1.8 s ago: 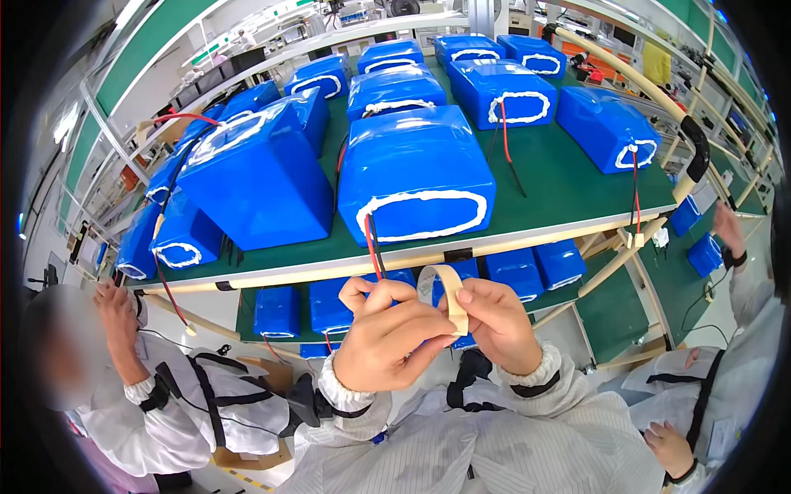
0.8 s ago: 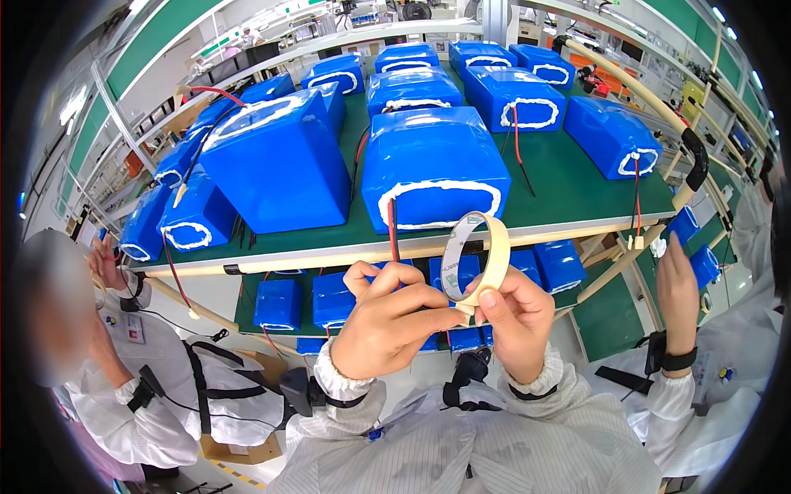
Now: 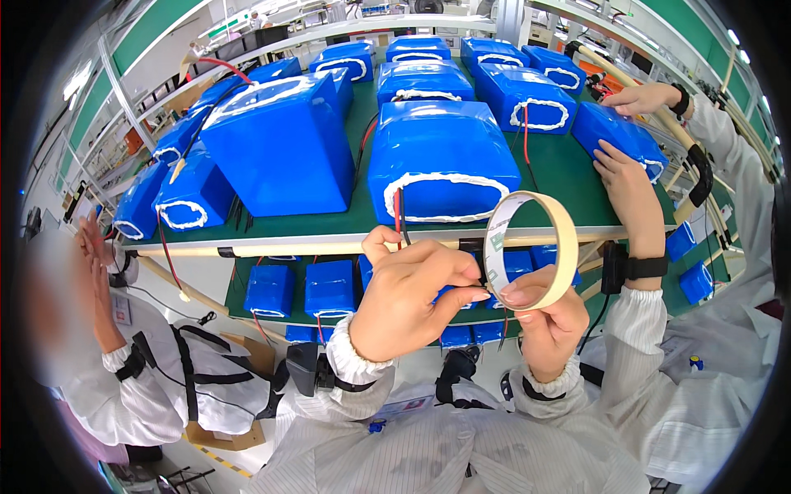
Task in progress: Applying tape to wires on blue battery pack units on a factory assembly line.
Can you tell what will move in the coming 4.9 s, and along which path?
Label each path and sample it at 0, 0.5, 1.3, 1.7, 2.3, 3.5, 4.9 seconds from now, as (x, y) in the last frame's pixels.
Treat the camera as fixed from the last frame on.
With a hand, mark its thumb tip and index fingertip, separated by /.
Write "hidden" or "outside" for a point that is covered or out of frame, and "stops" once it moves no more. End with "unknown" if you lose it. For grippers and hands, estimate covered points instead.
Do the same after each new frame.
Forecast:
beige masking tape roll: (530, 251) (550, 259) (552, 256) (549, 293) (535, 319) (485, 322) (482, 291)
red and black battery wires: (400, 220) (402, 215) (402, 212) (397, 221) (399, 227) (391, 238) (393, 237)
left hand: (478, 293)/(471, 277) (491, 287)/(491, 279) (491, 284)/(492, 280) (481, 277)/(492, 272) (480, 282)/(496, 272) (460, 302)/(485, 279) (457, 307)/(472, 303)
right hand: (506, 310)/(508, 299) (513, 306)/(514, 298) (511, 305)/(520, 297) (619, 326)/(552, 304) (548, 374)/(520, 368) (494, 326)/(489, 294) (481, 310)/(482, 298)

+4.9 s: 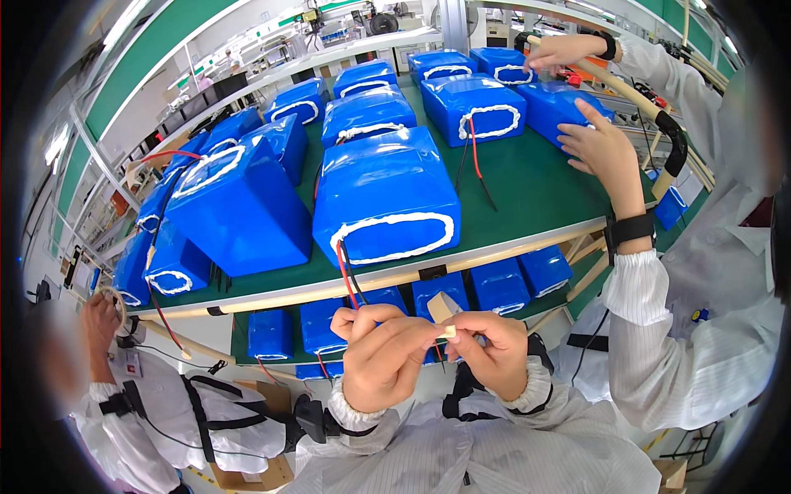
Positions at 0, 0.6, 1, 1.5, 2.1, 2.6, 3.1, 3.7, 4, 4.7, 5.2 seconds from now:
beige masking tape roll: (447, 316) (437, 350) (428, 320) (423, 360) (444, 351) (425, 348) (436, 357) (442, 361) (432, 352) (450, 334) (447, 336)
left hand: (424, 337)/(435, 332) (424, 349)/(436, 338) (422, 347)/(426, 343) (412, 347)/(410, 344) (423, 331)/(420, 328) (435, 335)/(424, 334) (428, 333)/(421, 334) (417, 342)/(417, 337) (422, 345)/(417, 341) (430, 343)/(419, 337) (434, 342)/(427, 338)
right hand: (450, 335)/(449, 323) (447, 342)/(448, 328) (439, 346)/(441, 339) (428, 354)/(428, 343) (433, 344)/(432, 330) (438, 344)/(436, 333) (437, 342)/(436, 330) (430, 348)/(428, 335) (431, 349)/(430, 335) (440, 345)/(439, 338) (444, 342)/(445, 336)

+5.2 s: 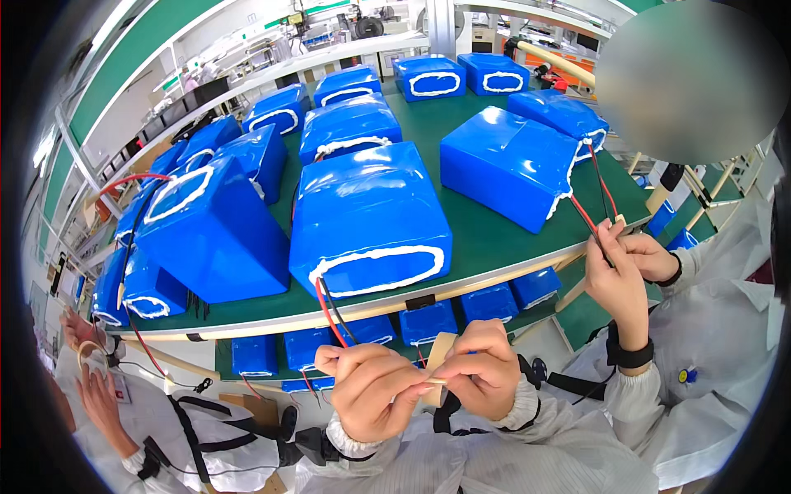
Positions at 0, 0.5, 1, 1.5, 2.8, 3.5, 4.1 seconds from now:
beige masking tape roll: (438, 368) (428, 376) (421, 381) (418, 389) (419, 384) (419, 379) (424, 373)
left hand: (424, 376)/(417, 373) (412, 378)/(404, 376) (407, 380)/(401, 377) stops
right hand: (435, 373)/(435, 369) (457, 268)/(474, 251) (445, 258)/(462, 248) (445, 259)/(465, 250) (425, 281)/(413, 253) (442, 286)/(434, 254) (437, 256)/(461, 213)

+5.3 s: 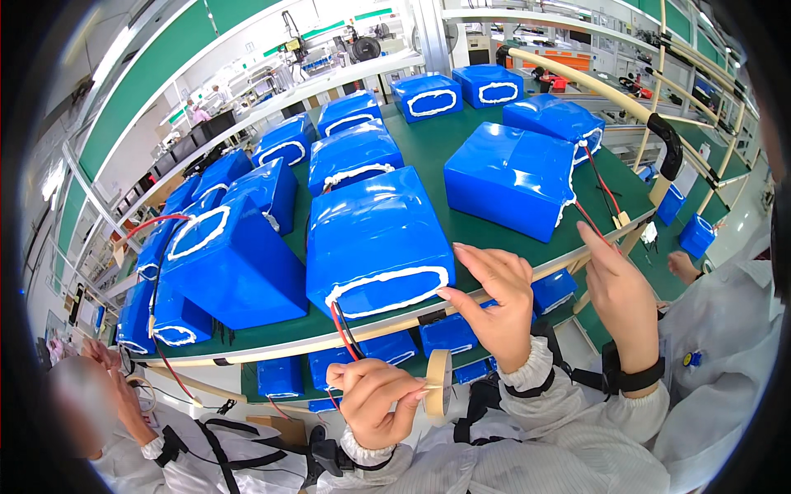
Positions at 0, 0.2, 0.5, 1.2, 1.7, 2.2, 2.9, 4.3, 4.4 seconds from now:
beige masking tape roll: (438, 383) (439, 384) (433, 389) (483, 327) (511, 337) (534, 365) (535, 395) (493, 458) (494, 462)
red and black battery wires: (345, 335) (345, 335) (346, 334) (357, 328) (354, 324) (355, 321) (353, 324) (363, 322) (362, 321)
left hand: (425, 386)/(416, 383) (422, 385)/(414, 384) (418, 386)/(416, 382) (421, 405)/(431, 406) (422, 393)/(431, 389) (447, 375)/(437, 363) (443, 377)/(433, 365) (424, 395)/(415, 391) (421, 395)/(415, 391)

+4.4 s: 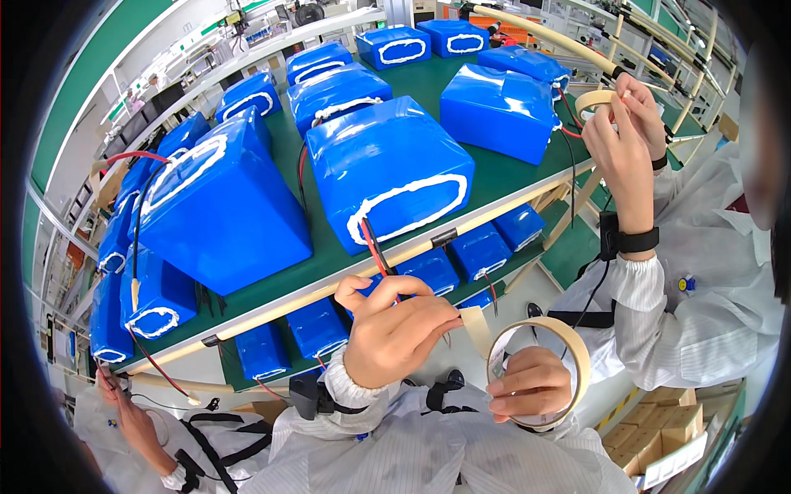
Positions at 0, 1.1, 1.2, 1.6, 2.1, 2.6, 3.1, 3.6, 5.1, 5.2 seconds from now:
beige masking tape roll: (539, 373) (501, 385) (488, 382) (485, 289) (476, 352) (467, 303) (465, 307) (508, 276) hidden hidden
red and black battery wires: (376, 252) (362, 257) (359, 256) (356, 259) (361, 266) (365, 260) (387, 269) (431, 211) hidden hidden
left hand: (449, 321)/(447, 314) (458, 320)/(469, 305) (461, 319)/(471, 307) (452, 320)/(470, 307) (448, 320)/(466, 303) (465, 324)/(471, 312) (455, 338)/(460, 326) (482, 306)/(484, 296) unknown
right hand: (484, 419)/(490, 404) (477, 396)/(470, 401) (475, 383)/(464, 384) (499, 336)/(502, 312) (475, 347)/(479, 339) (464, 314)/(474, 296) (471, 330)/(468, 321) (452, 269)/(456, 283) unknown

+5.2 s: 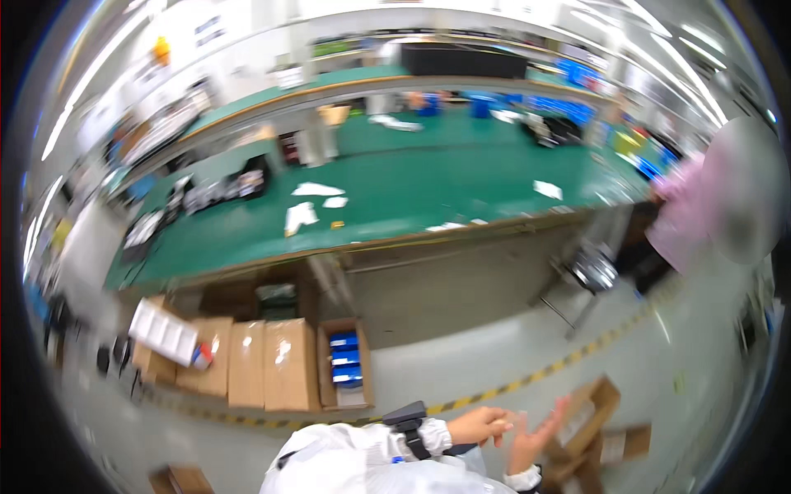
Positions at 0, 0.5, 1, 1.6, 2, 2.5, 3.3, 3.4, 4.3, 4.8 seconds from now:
black round stool: (593, 270) (593, 270) (592, 275) (577, 279) (545, 298) (447, 412) outside outside outside outside
left hand: (515, 421)/(520, 418) (504, 322)/(510, 327) (495, 321)/(497, 328) (548, 355)/(550, 359) (524, 409)/(528, 408) (483, 491)/(484, 484) outside outside outside outside
right hand: (527, 417)/(558, 399) (547, 293)/(546, 281) (592, 300)/(589, 308) (592, 294)/(586, 298) (560, 301)/(558, 304) (463, 386)/(457, 387) outside outside outside outside

